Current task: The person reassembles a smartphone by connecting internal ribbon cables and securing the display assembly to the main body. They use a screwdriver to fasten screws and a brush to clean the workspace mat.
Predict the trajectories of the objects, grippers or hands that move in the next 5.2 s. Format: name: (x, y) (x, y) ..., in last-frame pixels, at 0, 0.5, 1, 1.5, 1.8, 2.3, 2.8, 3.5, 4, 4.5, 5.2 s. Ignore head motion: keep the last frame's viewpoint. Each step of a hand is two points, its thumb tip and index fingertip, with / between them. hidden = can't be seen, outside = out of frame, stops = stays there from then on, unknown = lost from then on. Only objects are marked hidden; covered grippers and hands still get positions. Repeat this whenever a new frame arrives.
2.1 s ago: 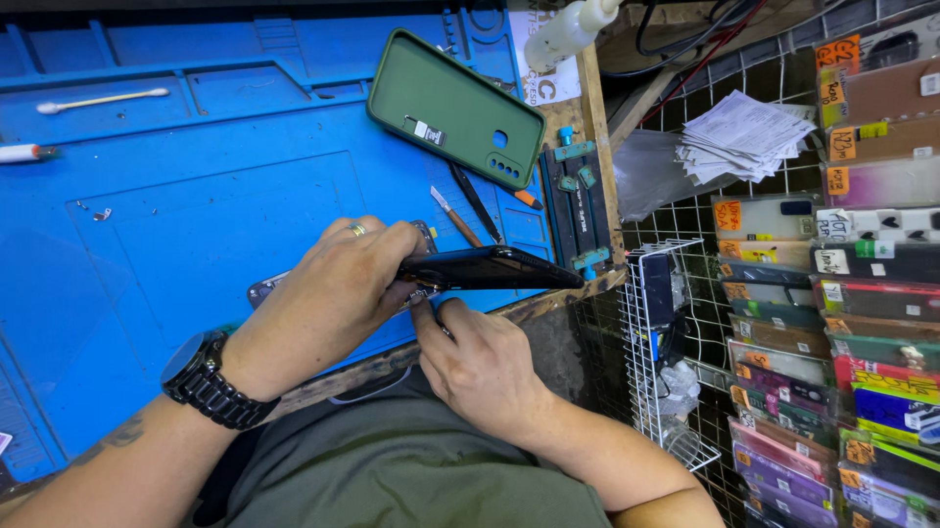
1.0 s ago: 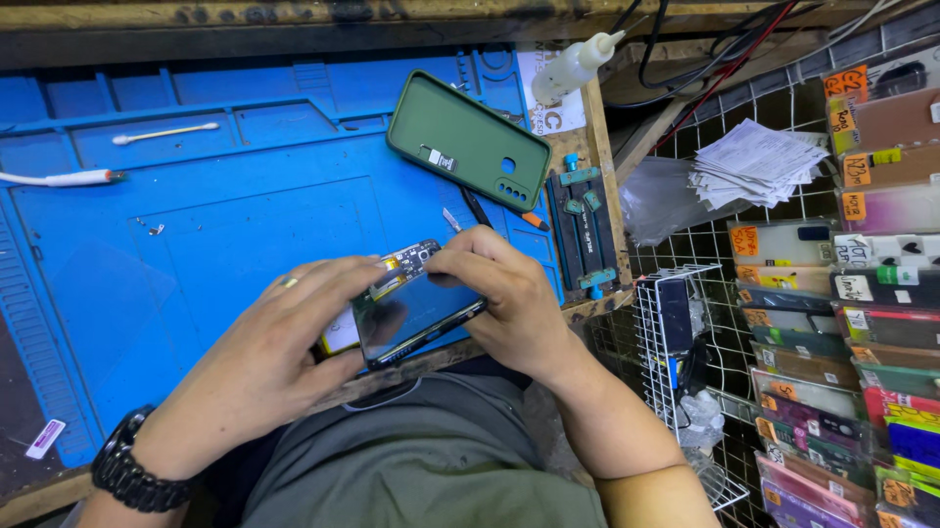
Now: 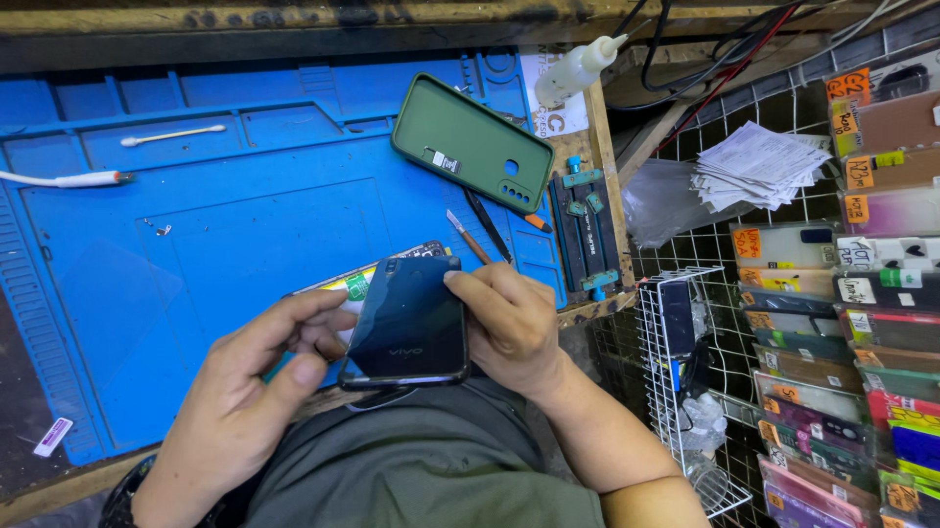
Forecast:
black phone back cover: (407, 321) (396, 347) (396, 321) (421, 370) (422, 381) (430, 369) (419, 371) stops
left hand: (325, 356)/(344, 296) (393, 448)/(349, 329) (370, 398)/(373, 321) (385, 438)/(401, 419) (393, 450)/(402, 426) (371, 424)/(386, 381) (339, 444)/(367, 394) (152, 261)/(139, 231) (171, 246)/(166, 230) (156, 244)/(145, 235) (259, 273)/(253, 263)
right hand: (456, 298)/(451, 275) (439, 340)/(428, 316) (440, 360)/(441, 336) (530, 334)/(539, 313) (517, 327)/(520, 312) (497, 321)/(491, 308) (504, 301)/(496, 286) (512, 294)/(506, 276) (508, 295)/(502, 278) stops

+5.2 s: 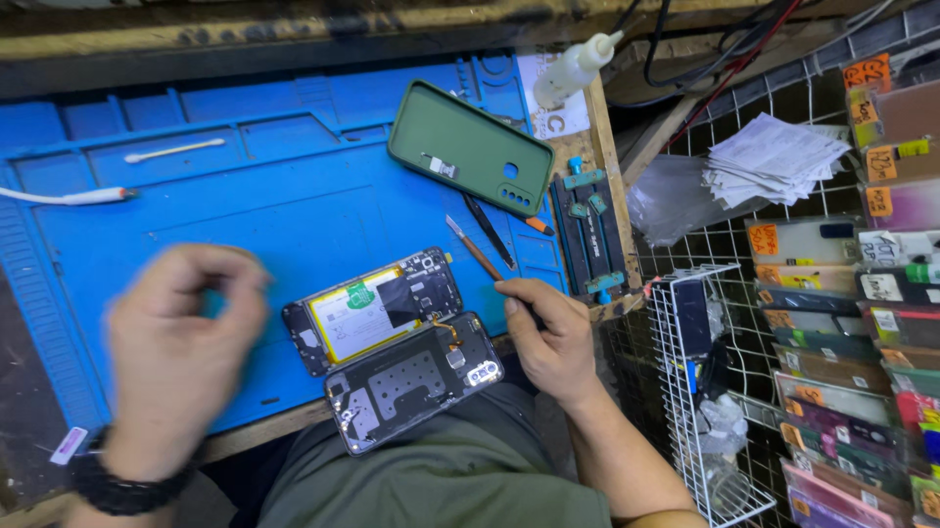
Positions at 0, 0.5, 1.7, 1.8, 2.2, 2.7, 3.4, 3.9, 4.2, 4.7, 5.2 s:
small metal connector bracket: hidden (435, 326) (438, 343) (423, 337) (433, 328) (444, 317) stops
left hand: (257, 280)/(251, 270) (424, 326)/(433, 312) (426, 353)/(424, 349) (416, 352)/(411, 341) (416, 347)/(423, 326) (423, 345)/(430, 323) (426, 343)/(428, 326) (424, 352)/(432, 314) (422, 360)/(427, 311) (414, 375)/(424, 315) (412, 378)/(426, 318)
right hand: (510, 300)/(502, 287) (450, 350)/(447, 328) (457, 354)/(456, 335) (485, 322)/(483, 308) (487, 305)/(484, 282) (478, 310)/(474, 289) stops

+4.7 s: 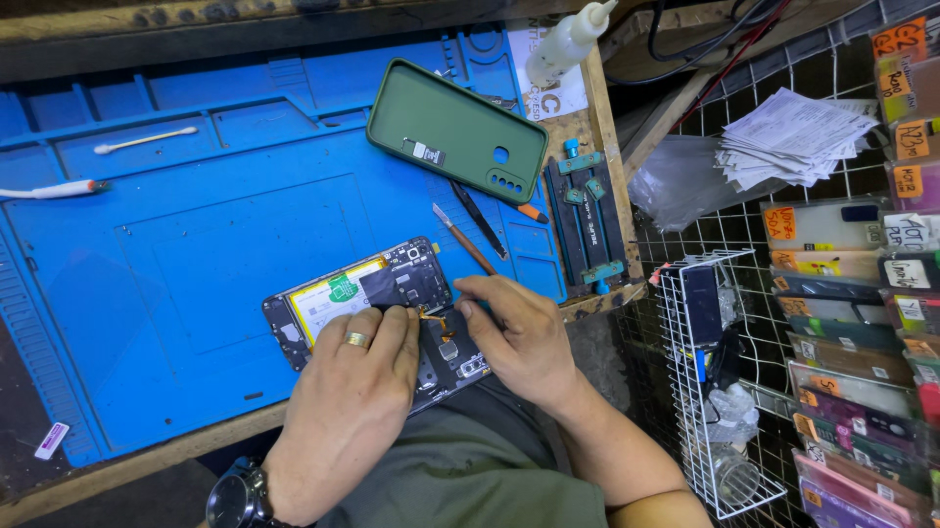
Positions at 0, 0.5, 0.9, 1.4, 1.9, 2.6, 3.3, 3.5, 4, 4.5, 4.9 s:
left hand: (397, 371)/(408, 308) (395, 374)/(409, 312) (395, 370)/(407, 312) (417, 328)/(411, 327) (400, 353)/(412, 306) (397, 364)/(406, 306) (407, 338)/(411, 323) (411, 338)/(414, 326) (408, 345)/(414, 315) (408, 340)/(411, 330) (409, 336)/(401, 335)

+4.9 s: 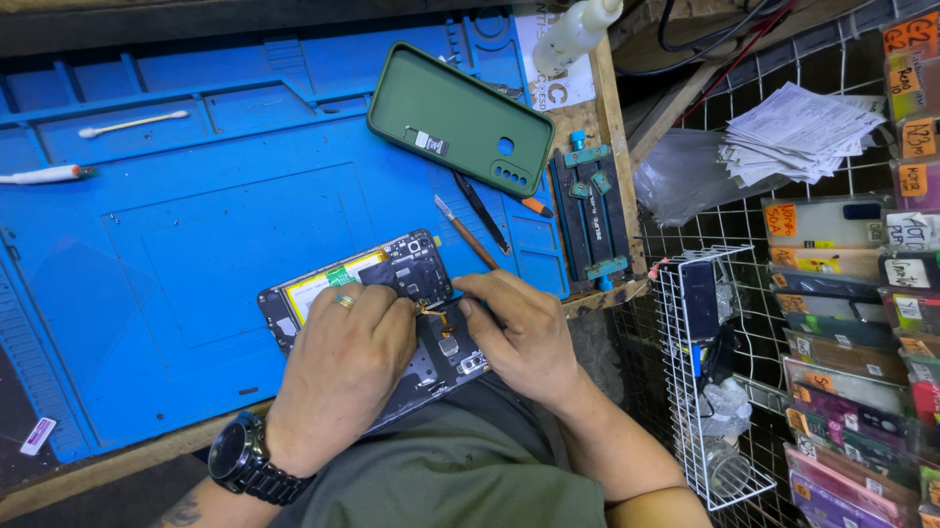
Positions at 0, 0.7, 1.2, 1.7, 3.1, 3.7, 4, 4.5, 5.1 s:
left hand: (411, 329)/(403, 328) (415, 330)/(410, 331) (412, 340)/(404, 344) (422, 351)/(430, 360) (410, 323)/(402, 334) (406, 342)/(412, 334) (411, 350)/(415, 313) (405, 349)/(415, 302) (402, 344)/(414, 305)
right hand: (468, 301)/(460, 280) (467, 304)/(459, 281) (464, 335)/(454, 313) (436, 361)/(437, 348) (468, 308)/(457, 283) (474, 309)/(463, 286) stops

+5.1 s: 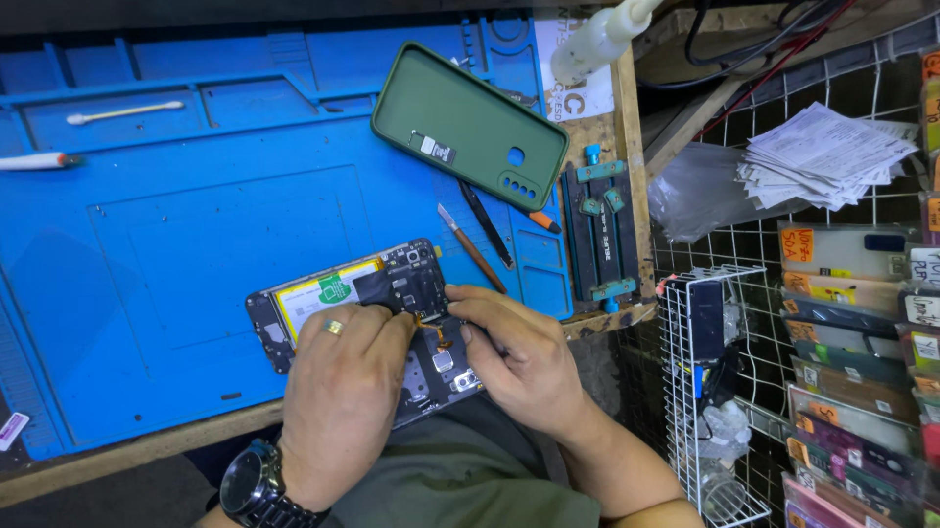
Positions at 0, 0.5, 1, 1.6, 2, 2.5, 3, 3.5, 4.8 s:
silver precision screwdriver: hidden hidden hidden (590, 313) (558, 292) (538, 301) (507, 344) (479, 374) (468, 369)
left hand: (396, 360)/(411, 320) (406, 338)/(403, 332) (380, 371)/(393, 319) (186, 253)/(176, 231) (181, 234)/(182, 225) (170, 234)/(152, 260) (341, 366)/(350, 372) (367, 363)/(383, 381) (388, 352)/(390, 363)
right hand: (469, 331)/(459, 307) (469, 329)/(460, 308) (472, 328)/(460, 307) (598, 295)/(615, 263) (558, 297)/(584, 255) (542, 309)/(565, 267) (509, 354)/(579, 301) (490, 388)/(563, 347) (473, 384)/(520, 348)

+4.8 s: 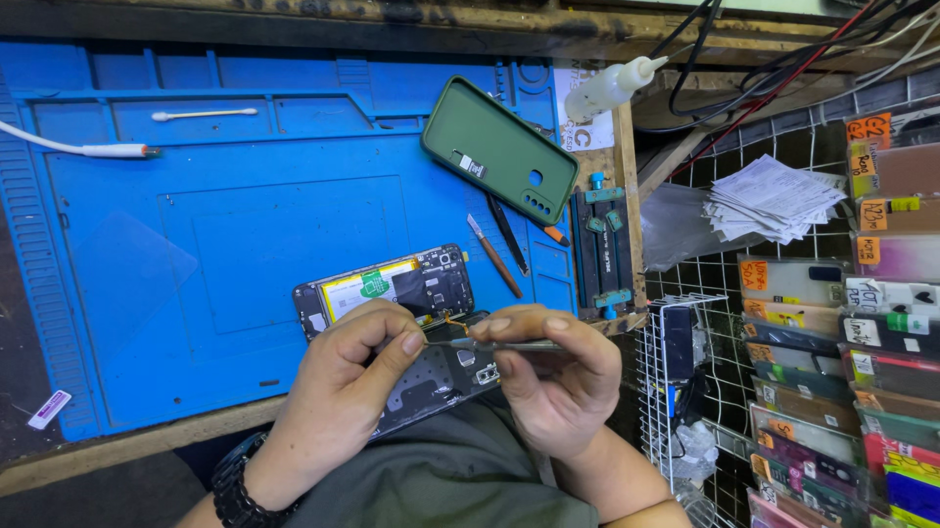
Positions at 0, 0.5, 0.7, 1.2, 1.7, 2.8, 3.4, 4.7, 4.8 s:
silver precision screwdriver: (502, 345) (488, 340) (483, 330) (474, 329) (471, 330) (465, 331) hidden hidden hidden
left hand: (416, 339)/(415, 352) (422, 345)/(430, 331) (416, 353)/(437, 315) (414, 355)/(439, 311) (406, 348)/(427, 311) (382, 357)/(383, 313) (386, 425)/(365, 336) (383, 436)/(355, 353) (382, 437)/(354, 353)
right hand: (501, 363)/(552, 322) (486, 352)/(527, 321) (477, 338)/(502, 314) (470, 335)/(492, 318) (471, 336)/(491, 319) (466, 339)/(486, 321) (444, 337)/(483, 344) (453, 338)/(485, 335) (472, 351)/(465, 330)

